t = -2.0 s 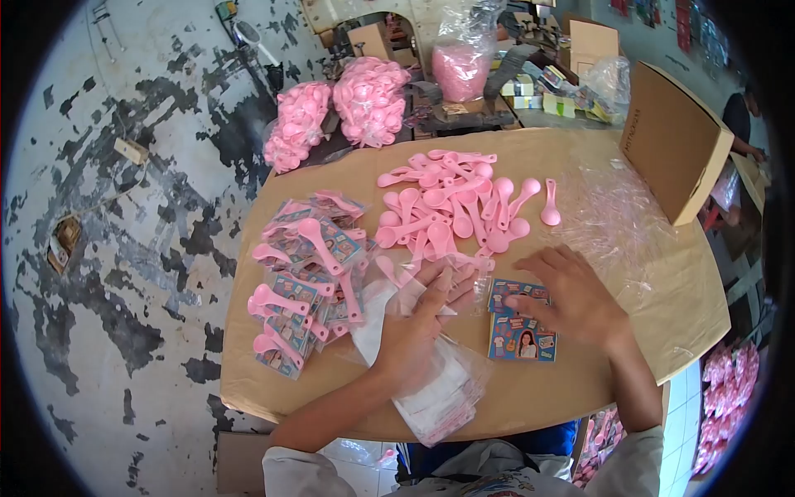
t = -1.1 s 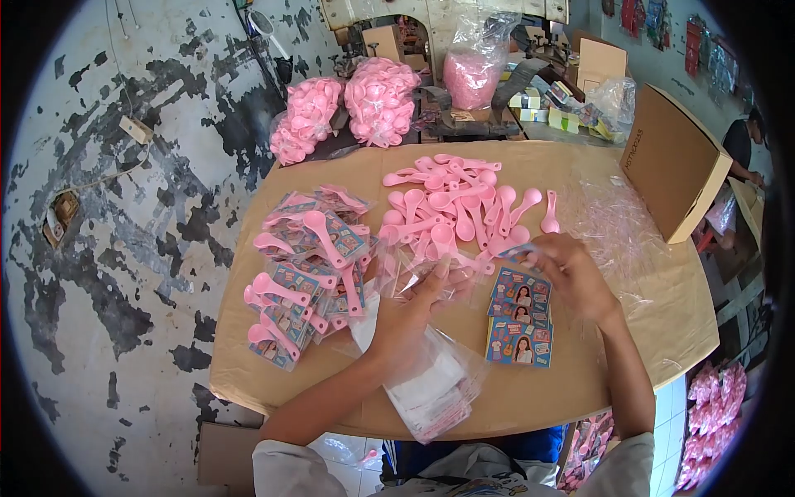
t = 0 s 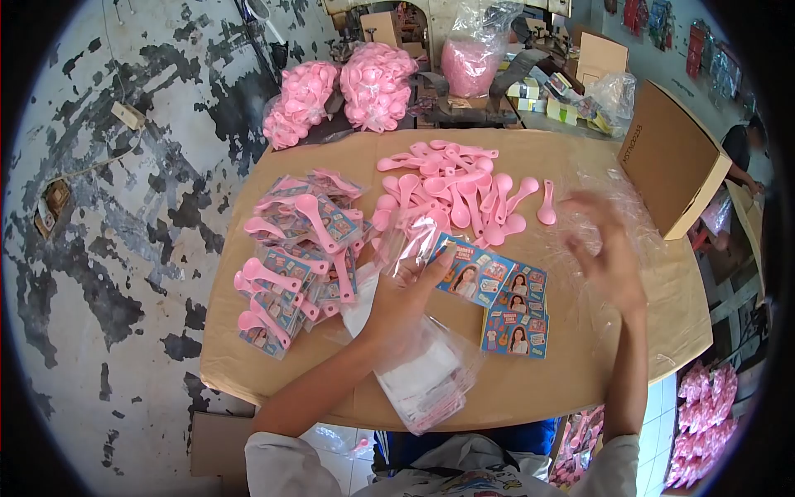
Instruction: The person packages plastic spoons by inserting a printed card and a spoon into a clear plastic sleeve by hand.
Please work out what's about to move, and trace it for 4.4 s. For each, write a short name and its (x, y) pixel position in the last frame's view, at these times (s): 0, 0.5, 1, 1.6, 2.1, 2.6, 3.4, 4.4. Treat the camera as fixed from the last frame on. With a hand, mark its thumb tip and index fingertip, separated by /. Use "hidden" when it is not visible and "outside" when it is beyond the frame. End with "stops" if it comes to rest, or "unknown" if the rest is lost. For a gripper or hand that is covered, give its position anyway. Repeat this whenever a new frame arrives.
clear plastic sleeve: (416, 246) (439, 265) (426, 292) (407, 253) (387, 245) (398, 251) (484, 272) (462, 348)
blue printed card: (472, 270) (442, 269) (400, 292) (372, 256) (363, 246) (380, 250) (484, 284) (459, 365)
pink plastic spoon: hidden hidden hidden (519, 202) (508, 247) (506, 243) (484, 262) (480, 324)
left hand: (451, 257)/(446, 238) (486, 296)/(483, 260) (460, 317)/(452, 281) (436, 273)/(410, 226) (418, 257)/(396, 209) (422, 263)/(409, 209) (479, 297)/(466, 233) (465, 298)/(466, 257)
right hand: (571, 230)/(569, 207) (479, 287)/(467, 277) (480, 300)/(469, 298) (527, 212)/(521, 204) (538, 261)/(533, 250) (536, 251)/(524, 243) (519, 252)/(521, 256) (490, 283)/(491, 259)

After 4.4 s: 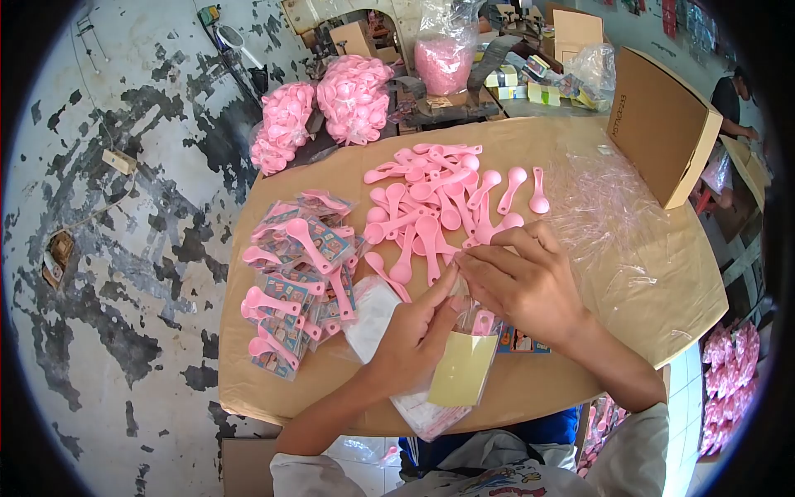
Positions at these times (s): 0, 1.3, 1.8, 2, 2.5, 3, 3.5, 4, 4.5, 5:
clear plastic sleeve: (466, 350) (463, 326) (460, 339) (462, 338) (330, 212) (335, 231) stops
blue printed card: (462, 369) (463, 338) (460, 346) (461, 346) (326, 213) (333, 232) stops
pink plastic spoon: (481, 326) (467, 296) (469, 301) (469, 300) (332, 218) (336, 225) stops
clear plastic sleeve: hidden hidden hidden hidden (399, 357) (413, 303) (432, 257) (428, 259) (428, 271) (431, 293)
blue printed card: hidden hidden hidden hidden (513, 271) (513, 271) (513, 271) (517, 247) (484, 261) (471, 276)
left hand: (454, 305)/(453, 263) (450, 283)/(461, 273) (434, 306)/(450, 304) (437, 311)/(438, 304) (322, 240)/(310, 214) (446, 348)/(459, 330) (433, 275)/(451, 268) (425, 276)/(443, 266) (425, 280)/(417, 248) (441, 295)/(440, 267)
right hand: (478, 286)/(475, 263) (477, 291)/(465, 277) (504, 305)/(475, 305) (504, 306)/(475, 313) (449, 349)/(457, 327) (477, 286)/(473, 276) (535, 278)/(535, 254) (530, 241)/(533, 233) (507, 249)/(507, 244) (491, 266)/(487, 255)

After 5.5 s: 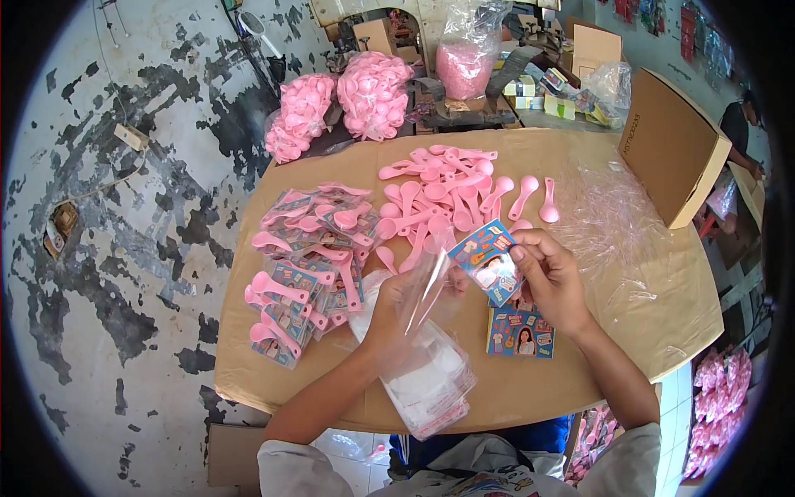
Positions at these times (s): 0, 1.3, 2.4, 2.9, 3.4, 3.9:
clear plastic sleeve: (429, 286) (432, 285) (399, 281) (346, 253) (375, 271) (387, 282)
blue printed card: (491, 262) (489, 284) (437, 296) (419, 284) (413, 287) (425, 298)
left hand: (439, 272)/(455, 268) (448, 287)/(453, 263) (425, 279)/(441, 259) (405, 265)/(425, 242) (452, 295)/(465, 274) (405, 274)/(436, 266)
right hand: (516, 252)/(505, 247) (504, 272)/(496, 263) (500, 307)/(487, 302) (487, 287)/(472, 276) (453, 308)/(436, 305) (459, 304)/(441, 290)

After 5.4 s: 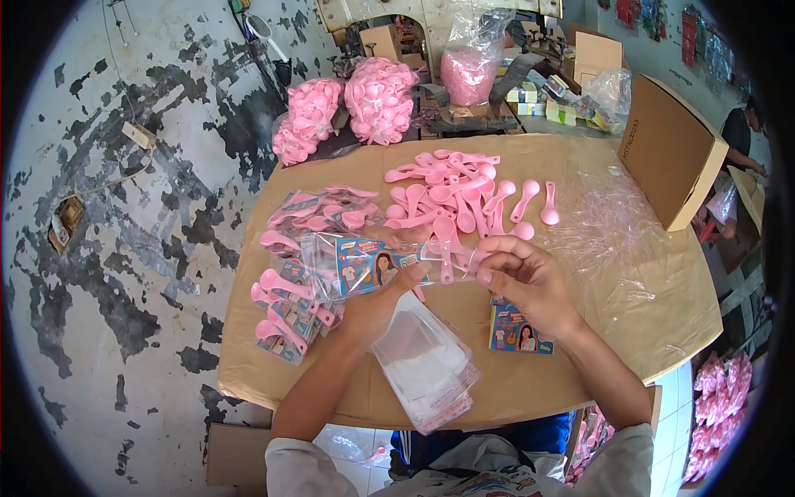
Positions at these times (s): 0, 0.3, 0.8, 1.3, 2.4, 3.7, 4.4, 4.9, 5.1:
clear plastic sleeve: (388, 263) (387, 256) (387, 250) (432, 263) (490, 298) (457, 312) (468, 315) (475, 324) (474, 327)
blue printed card: (378, 266) (376, 260) (372, 253) (421, 264) (496, 315) (454, 331) (470, 333) stops
pink plastic spoon: hidden hidden hidden (468, 264) (485, 279) (455, 289) (468, 291) (478, 289) (477, 291)
left hand: (420, 270)/(399, 243) (412, 260)/(388, 235) (397, 263)/(381, 217) (397, 261)/(424, 236) (456, 282)/(472, 257) (435, 262)/(449, 255) (444, 269)/(454, 255) (448, 290)/(462, 283) (447, 291)/(460, 288)
right hand: (484, 276)/(478, 247) (489, 241)/(478, 227) (459, 236)/(463, 224) (495, 265)/(488, 252) (505, 256)/(502, 223) (601, 212)/(593, 201) (488, 288)/(477, 277) (515, 292)/(496, 286) (521, 298)/(502, 298)

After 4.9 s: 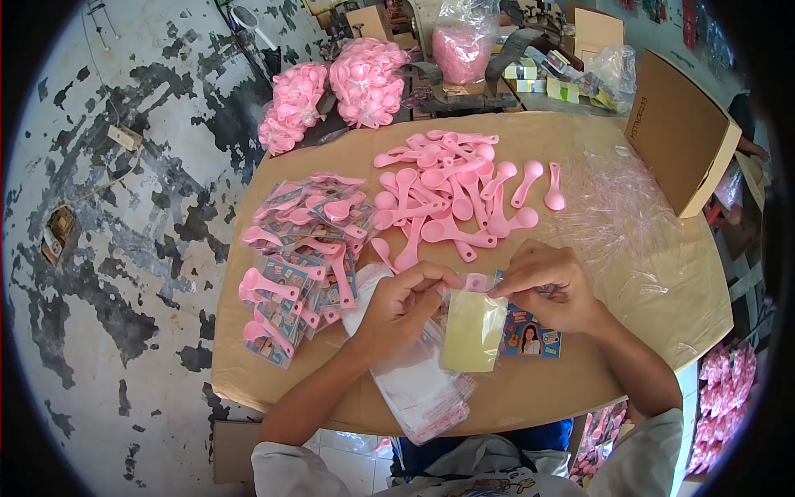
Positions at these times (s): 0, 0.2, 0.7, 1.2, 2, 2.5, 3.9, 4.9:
clear plastic sleeve: (473, 323) (472, 327) (470, 324) (476, 323) (285, 226) stops
blue printed card: (473, 332) (472, 335) (470, 331) (476, 330) (281, 225) stops
pink plastic spoon: (476, 285) (475, 287) (473, 283) (477, 282) (284, 223) stops
clear plastic sleeve: hidden hidden hidden hidden (409, 342) (418, 346) (433, 242) (420, 246)
blue printed card: hidden hidden hidden hidden (527, 290) (527, 290) (533, 217) (511, 246)
left hand: (440, 290)/(456, 282) (439, 291)/(453, 288) (436, 289)/(450, 287) (455, 310)/(447, 299) (367, 389)/(374, 361) (416, 406)/(408, 385) (451, 241)/(458, 233) (449, 240)/(450, 224)
right hand: (517, 293)/(494, 288) (524, 299)/(502, 301) (516, 303)/(498, 301) (519, 298)/(503, 301) (453, 344)/(461, 340) (467, 335)/(463, 330) (569, 244)/(561, 228) (532, 257)/(524, 247)

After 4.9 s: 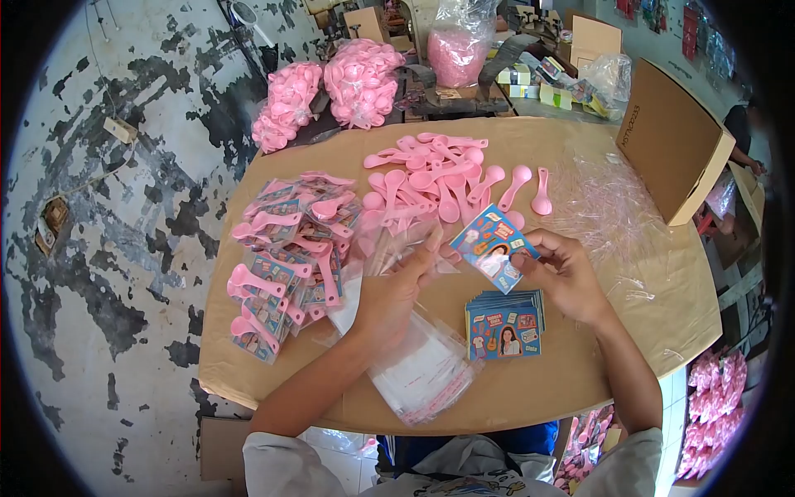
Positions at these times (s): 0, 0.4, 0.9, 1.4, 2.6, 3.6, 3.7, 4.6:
clear plastic sleeve: (404, 246) (423, 254) (438, 288) (426, 288) (385, 234) (371, 235) (375, 237) (439, 255)
blue printed card: (494, 248) (476, 265) (446, 293) (421, 288) (365, 234) (359, 232) (362, 236) (426, 255)
pink plastic spoon: hidden hidden hidden hidden hidden (484, 256) (482, 255) (465, 264)
left hand: (432, 241)/(435, 225) (464, 261)/(460, 243) (483, 317)/(483, 247) (480, 326)/(475, 261) (417, 242)/(398, 206) (395, 235)/(383, 192) (398, 239)/(387, 193) (422, 258)/(429, 219)
right hand: (515, 260)/(508, 250) (501, 278)/(489, 270) (481, 300)/(467, 286) (478, 295)/(460, 280) (510, 214)/(497, 200) (505, 267)/(508, 285) (503, 267)/(508, 288) (527, 246)/(525, 235)

